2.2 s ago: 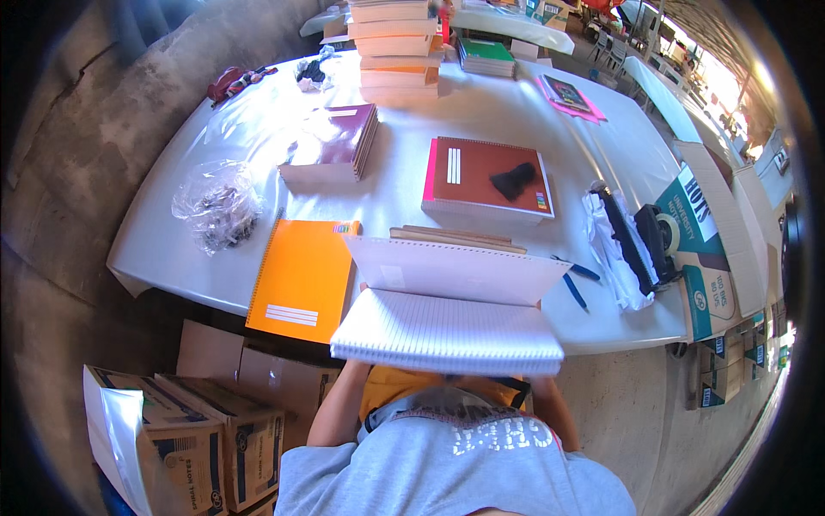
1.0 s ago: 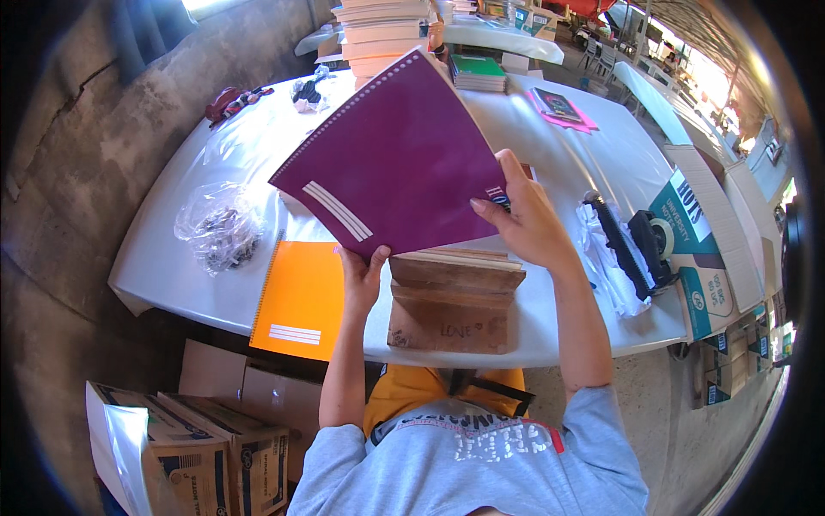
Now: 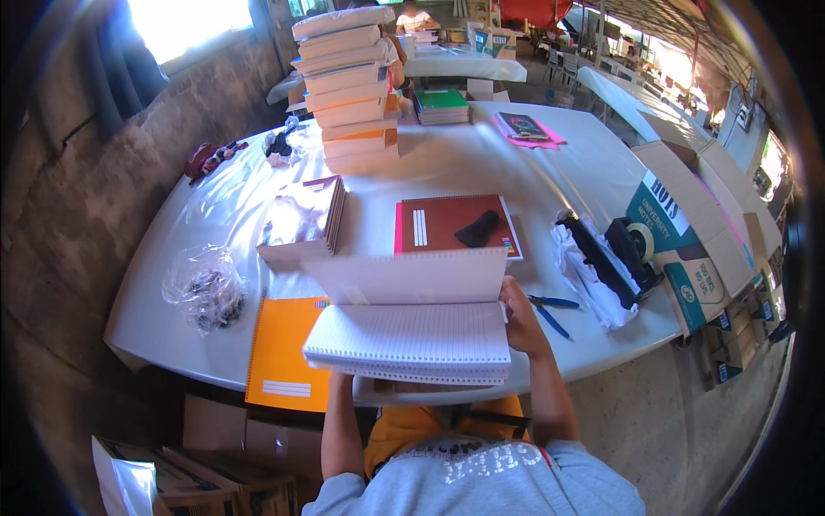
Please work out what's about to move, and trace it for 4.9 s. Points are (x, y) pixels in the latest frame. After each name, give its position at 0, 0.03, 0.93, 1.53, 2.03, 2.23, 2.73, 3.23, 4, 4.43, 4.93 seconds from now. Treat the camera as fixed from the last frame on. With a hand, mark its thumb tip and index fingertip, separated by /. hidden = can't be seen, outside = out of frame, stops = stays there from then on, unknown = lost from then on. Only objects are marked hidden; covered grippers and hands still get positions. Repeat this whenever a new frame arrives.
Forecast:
purple notebook: (410, 322) (410, 326) (400, 293) (421, 294) (410, 299) (417, 292) (436, 297) (436, 297) (419, 287) (430, 285) (440, 303)
black spiral coil: hidden hidden hidden hidden hidden hidden (577, 225) (605, 180) (550, 259) (538, 267) (539, 299)
left hand: (365, 338)/(359, 324) (363, 338)/(357, 324) (364, 330)/(340, 316) (482, 289)/(460, 268) (524, 288)/(482, 276) (524, 288)/(490, 266) (396, 506)/(400, 494) (388, 501)/(391, 493) (522, 281)/(490, 262) (521, 282)/(507, 262) (474, 328)/(415, 272)
right hand: (477, 316)/(486, 284) (477, 318)/(487, 284) (479, 291)/(494, 272) (491, 317)/(489, 285) (558, 244)/(570, 240) (576, 246)/(583, 242) (591, 233)/(592, 227) (620, 189)/(615, 172) (553, 269)/(548, 251) (539, 272)/(531, 260) (548, 304)/(532, 299)

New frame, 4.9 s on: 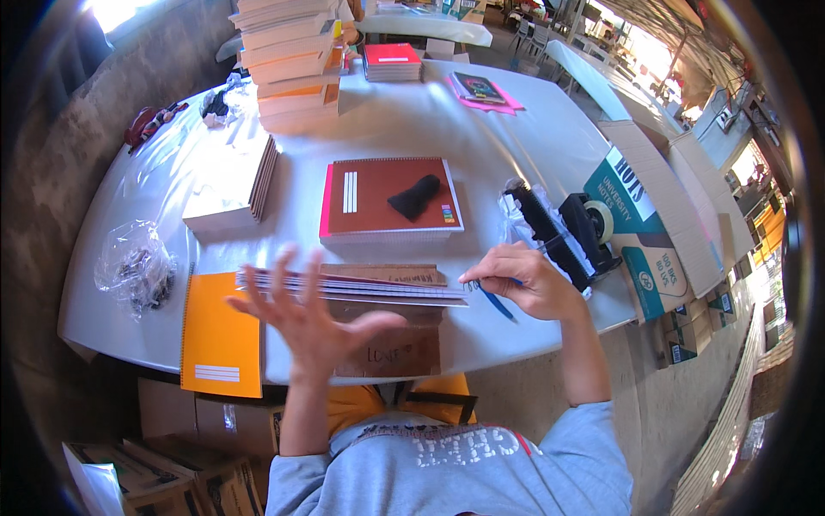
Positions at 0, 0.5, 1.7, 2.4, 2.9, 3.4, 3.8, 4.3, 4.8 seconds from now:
purple notebook: (355, 289) (376, 269) (365, 278) (334, 280) (323, 260) (312, 274) (309, 272) (313, 265) (309, 276)
black rubber pad: (414, 197) (414, 197) (414, 197) (414, 197) (414, 197) (411, 203) (473, 230) (515, 274) (472, 276)
black spiral coil: (474, 284) (503, 281) (486, 277) (471, 271) (460, 266) (485, 291) (481, 295) (443, 259) hidden
left hand: (396, 316)/(323, 253) (363, 273)/(302, 221) (326, 287)/(250, 254) (288, 268)/(234, 258) (437, 276)/(401, 243) (429, 294)/(399, 285) (430, 296)/(393, 279) (429, 273)/(398, 265) (433, 286)/(395, 284)
right hand: (485, 290)/(466, 284) (506, 270)/(485, 265) (494, 276)/(490, 266) (439, 299)/(445, 283) (462, 265)/(453, 254) (430, 201)/(407, 189) (492, 242)/(468, 236) (518, 269)/(490, 274) (461, 272)/(441, 268)

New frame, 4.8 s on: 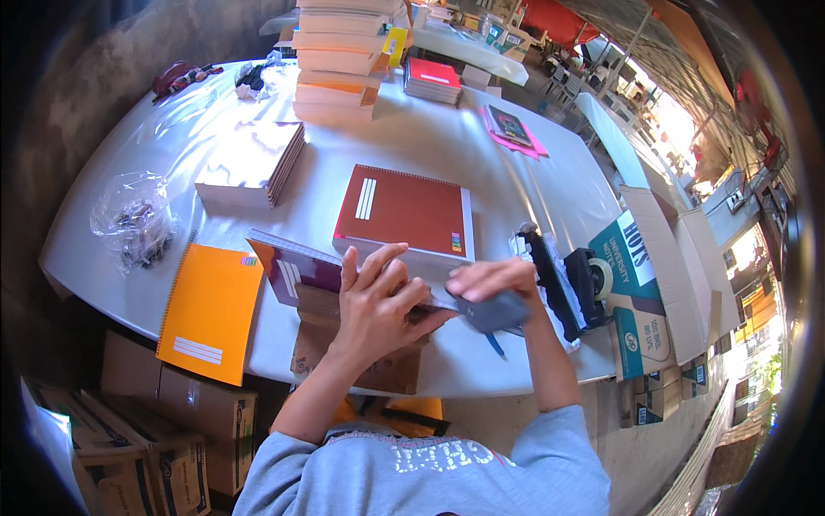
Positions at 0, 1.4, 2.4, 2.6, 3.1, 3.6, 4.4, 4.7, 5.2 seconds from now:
purple notebook: (329, 275) (365, 285) (364, 289) (362, 284) (354, 290) (350, 285) (371, 199) (382, 280) (436, 312)
black rubber pad: (492, 310) (446, 238) (364, 279) (376, 275) (306, 260) (348, 206) hidden hidden hidden
black spiral coil: hidden (452, 283) (430, 299) (388, 281) (368, 279) (358, 277) (363, 148) (275, 288) (342, 286)
left hand: (447, 311)/(411, 302) (397, 282)/(351, 254) (361, 275)/(306, 248) (350, 265)/(288, 226) (330, 268)/(262, 231) (327, 277)/(260, 239) (162, 110)/(192, 111) (292, 136)/(315, 127) (328, 203)/(352, 197)
right hand: (481, 304)/(461, 296) (441, 243)/(426, 231) (375, 272)/(350, 252) (370, 265)/(349, 248) (320, 249)/(295, 240) (384, 211)/(360, 200) (405, 234)/(360, 233) (462, 272)/(468, 208) (504, 314)/(534, 266)

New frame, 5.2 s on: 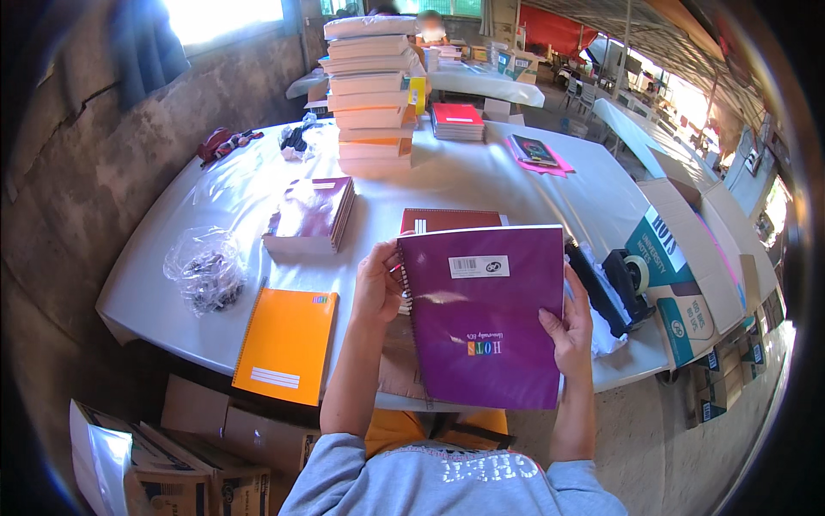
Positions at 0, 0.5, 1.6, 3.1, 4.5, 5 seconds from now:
purple notebook: (487, 316) (456, 338) (447, 368) (280, 313) (294, 335) (294, 335)
brown notebook: (451, 221) (451, 221) (451, 221) (451, 221) (472, 198) (464, 268)
black spiral coil: (409, 303) (399, 326) hidden (217, 312) (254, 326) (254, 326)
brown cardboard stand: (400, 361) (400, 361) (400, 361) (400, 361) (434, 348) (452, 342)
left hand: (390, 239)/(408, 233) (368, 254)/(380, 246) (364, 276)/(366, 291) (202, 379)/(189, 354) (416, 352)/(390, 322) (386, 304)/(319, 242)
right hand: (544, 308)/(563, 264) (517, 356)/(521, 344) (534, 387)/(537, 385) (344, 316)/(317, 318) (515, 203)/(519, 195) (548, 275)/(565, 245)

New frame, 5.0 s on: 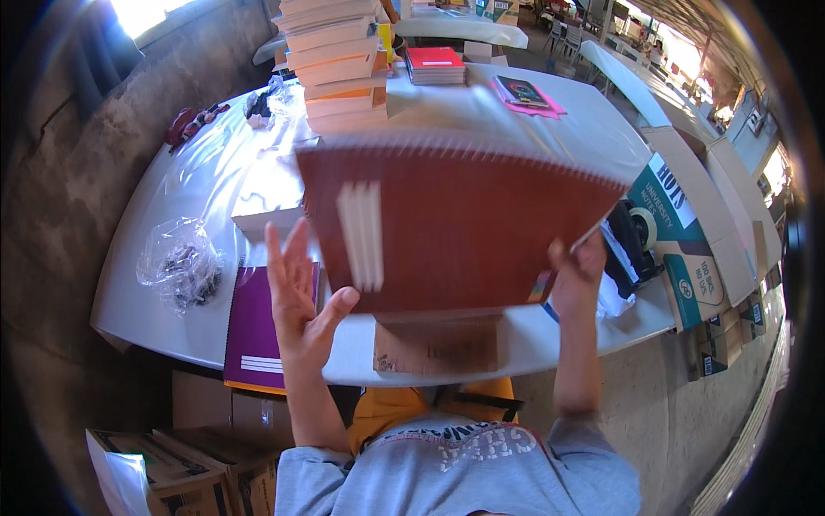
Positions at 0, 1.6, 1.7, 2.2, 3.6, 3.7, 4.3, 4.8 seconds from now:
brown notebook: (451, 230) (392, 221) (410, 257) (411, 262) (419, 258) stops
black spiral coil: hidden hidden hidden hidden (648, 181) (650, 184) (558, 248) (569, 272)
left hand: (358, 293)/(272, 227) (361, 287)/(341, 264) (362, 302)/(345, 279) (354, 302)/(340, 284) (521, 270)/(505, 258) (520, 269)/(505, 254) (524, 258)/(495, 243) (527, 261)/(497, 247)
right hand: (553, 239)/(570, 201) (479, 236)/(490, 211) (487, 278)/(489, 244) (562, 226)/(574, 212) (658, 191)/(660, 171) (641, 196)/(638, 175) (544, 246)/(537, 231) (537, 247)/(527, 247)

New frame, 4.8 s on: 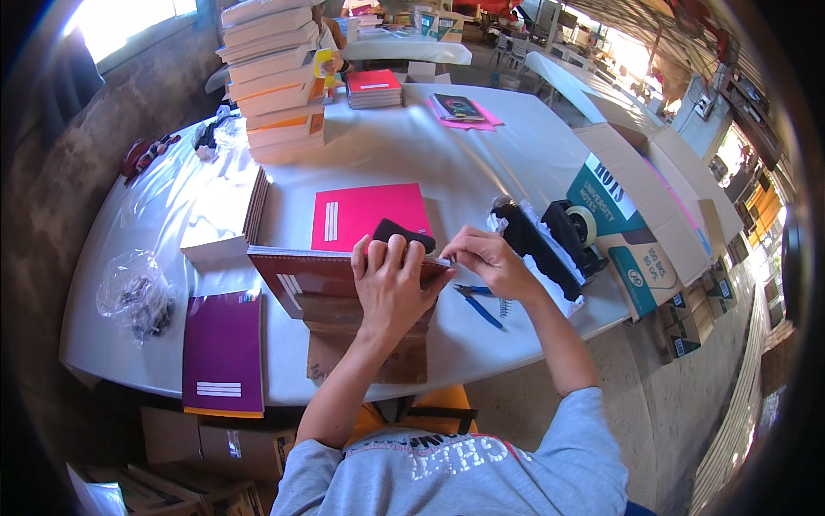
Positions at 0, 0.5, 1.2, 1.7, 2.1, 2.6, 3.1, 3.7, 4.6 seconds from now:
brown notebook: (342, 273) (341, 275) (340, 283) (342, 284) (332, 293) (323, 299) (324, 304) (332, 299) (335, 291)
black rubber pad: (404, 233) (404, 233) (404, 233) (404, 233) (401, 235) (453, 231) (496, 321) (484, 318) (469, 290)
black spiral coil: (494, 277) (501, 278) (501, 266) (492, 283) (490, 290) (477, 316) (471, 325) (500, 333) (482, 308)
left hand: (450, 272)/(418, 260) (454, 273)/(420, 251) (433, 268)/(398, 254) (433, 275)/(390, 265) (429, 303)/(386, 294) (428, 317)/(385, 301) (425, 324)/(382, 308) (431, 313)/(385, 299) (428, 297)/(390, 281)
right hand: (459, 257)/(448, 258) (462, 259)/(448, 256) (461, 269)/(463, 233) (445, 272)/(444, 266) (410, 247)/(407, 214) (448, 242)/(439, 223) (467, 310)/(447, 314) (487, 308)/(457, 304) (463, 284)/(451, 277)

